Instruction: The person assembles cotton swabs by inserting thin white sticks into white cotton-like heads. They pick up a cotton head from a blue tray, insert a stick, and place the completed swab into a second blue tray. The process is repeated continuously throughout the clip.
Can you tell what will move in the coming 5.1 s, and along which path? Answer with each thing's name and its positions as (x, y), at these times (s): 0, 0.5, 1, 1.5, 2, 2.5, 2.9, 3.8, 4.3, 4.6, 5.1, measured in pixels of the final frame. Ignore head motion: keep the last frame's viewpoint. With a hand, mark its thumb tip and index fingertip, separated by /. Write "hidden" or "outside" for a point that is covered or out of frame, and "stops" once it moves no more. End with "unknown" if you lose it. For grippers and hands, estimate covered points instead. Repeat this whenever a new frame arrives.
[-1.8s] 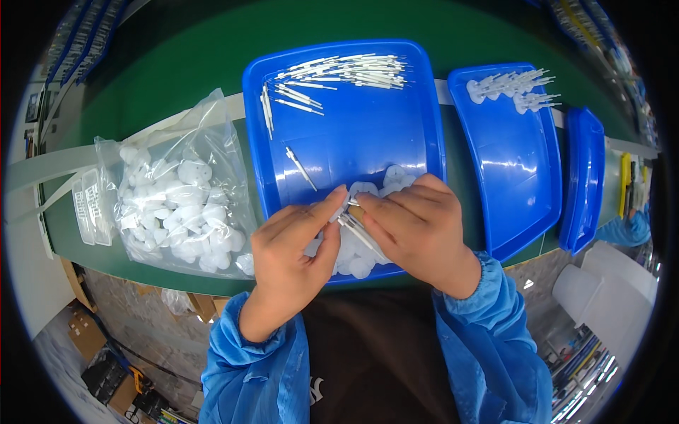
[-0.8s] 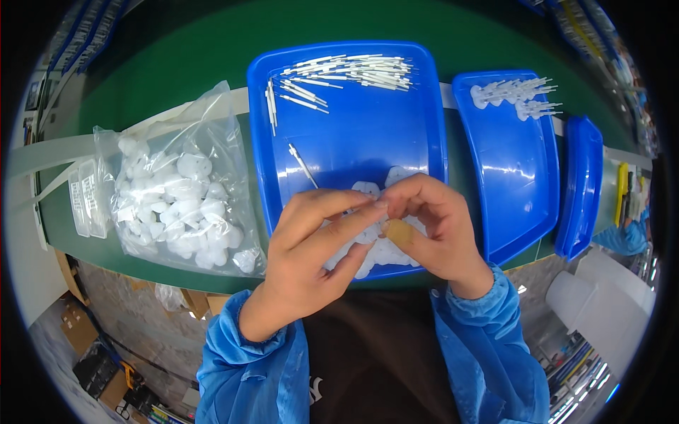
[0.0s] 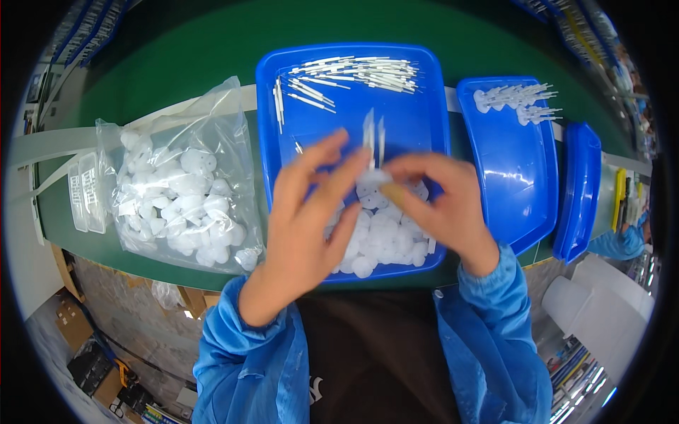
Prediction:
white plastic head with sticks fitted: (372, 176) (365, 158) (419, 148) (516, 128) (515, 118) stops
white plastic head: hidden hidden hidden hidden hidden hidden (343, 201) (340, 200) (333, 210) (330, 212) (339, 205)
thin white stick: (299, 148) (299, 148) (299, 148) (299, 148) (299, 148) (344, 185) (387, 221) (369, 212) (372, 224) (365, 218) (372, 218)
left hand: (347, 202)/(363, 148) (340, 170)/(360, 129) (314, 176)/(327, 149) (309, 192)/(327, 180) (277, 178)/(280, 134) (334, 230)/(333, 197) (322, 211)/(335, 188) (332, 215)/(343, 184) (343, 220)/(342, 195) (341, 219)/(337, 193) (342, 217)/(346, 184)
right hand: (387, 188)/(385, 174) (385, 170)/(383, 157) (426, 160)/(429, 155) (505, 150)/(508, 140) (382, 179)/(370, 168) (367, 166)/(358, 152) (390, 229)/(395, 211) (376, 221)/(369, 208) (366, 230)/(362, 210) (372, 229)/(370, 212) (373, 228)/(366, 211)

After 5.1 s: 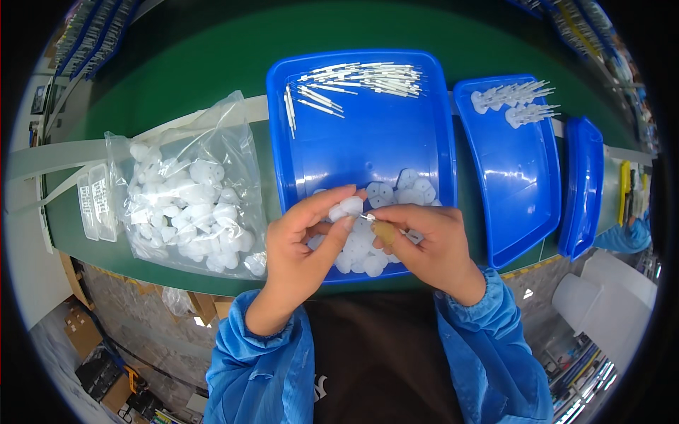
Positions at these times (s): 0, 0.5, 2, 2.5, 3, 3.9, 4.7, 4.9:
white plastic head: (346, 209) (347, 206) (372, 228) (378, 230) (352, 225) (345, 190) (332, 193) (331, 193)
thin white stick: (378, 220) (377, 217) hidden (360, 197) (352, 269) (361, 228) (356, 212) (351, 211)
left hand: (348, 221)/(352, 188) (341, 218)/(350, 187) (369, 241)/(377, 210) (371, 244)/(381, 215) (343, 232)/(354, 213) (342, 201)/(350, 169) (334, 205)/(333, 171) (329, 206)/(331, 173)
right hand: (379, 230)/(372, 215) (365, 225)/(367, 211) (378, 242)/(376, 210) (379, 245)/(382, 215) (358, 137)/(359, 130) (375, 213)/(375, 196) (374, 215)/(377, 203) (364, 215)/(368, 204)

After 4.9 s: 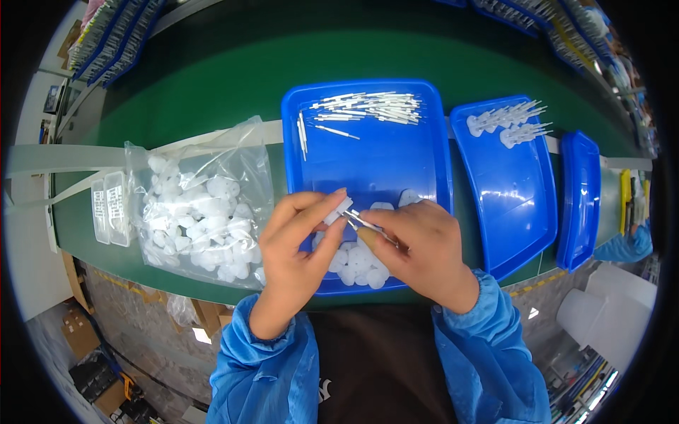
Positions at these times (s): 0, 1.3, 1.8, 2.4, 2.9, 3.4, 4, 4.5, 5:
white plastic head: (338, 210) (349, 218) (367, 228) (368, 233) (329, 224) (326, 183) (354, 153) (336, 153) (339, 154)
thin white stick: (355, 226) hidden hidden hidden (333, 254) (330, 213) (350, 182) (342, 192) (359, 183)
thin white stick: (373, 227) (362, 215) hidden hidden (343, 250) (343, 205) (369, 187) (357, 186) (364, 178)
thin white stick: (336, 131) (336, 131) (336, 131) (336, 131) (360, 146) (381, 160) (389, 158) (381, 164) (372, 159)
left hand: (336, 222)/(339, 192) (348, 237)/(350, 204) (367, 244)/(369, 207) (363, 248)/(378, 209) (327, 229)/(333, 206) (327, 208)/(324, 157) (353, 171)/(351, 131) (335, 173)/(336, 133) (330, 172)/(338, 141)
right hand: (367, 230)/(371, 220) (366, 227)/(372, 220) (375, 236)/(375, 204) (378, 238)/(376, 218) (343, 142)/(335, 132) (378, 164)/(373, 150) (379, 163)/(380, 144) (375, 175)/(374, 157) (374, 175)/(372, 159)

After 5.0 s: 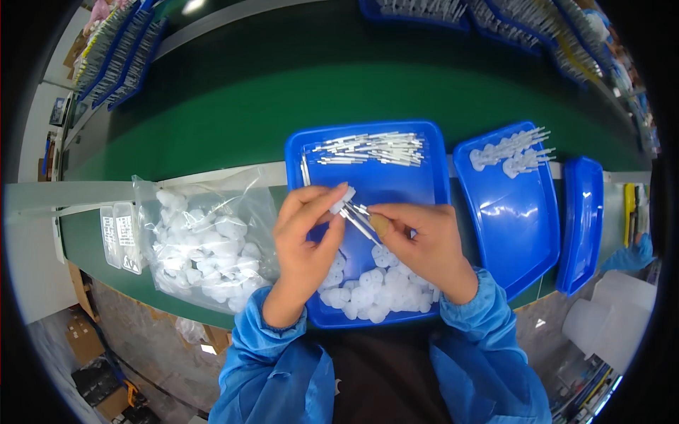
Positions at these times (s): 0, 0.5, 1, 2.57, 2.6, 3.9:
white plastic head: (342, 199) (352, 206) (352, 213) (369, 231) (369, 231) (368, 225)
thin white stick: (361, 228) (361, 238) (369, 242) hidden hidden (378, 205)
thin white stick: (365, 223) (368, 234) (373, 238) hidden hidden (387, 212)
left hand: (333, 216)/(340, 188) (345, 221)/(353, 191) (343, 228)/(355, 200) (362, 247)/(380, 204) (361, 247)/(380, 204) (366, 239)/(366, 188)
right hand: (374, 222)/(373, 206) (369, 220)/(372, 210) (371, 223)/(377, 212) (378, 229)/(380, 213) (379, 229)/(380, 214) (403, 234)/(392, 225)

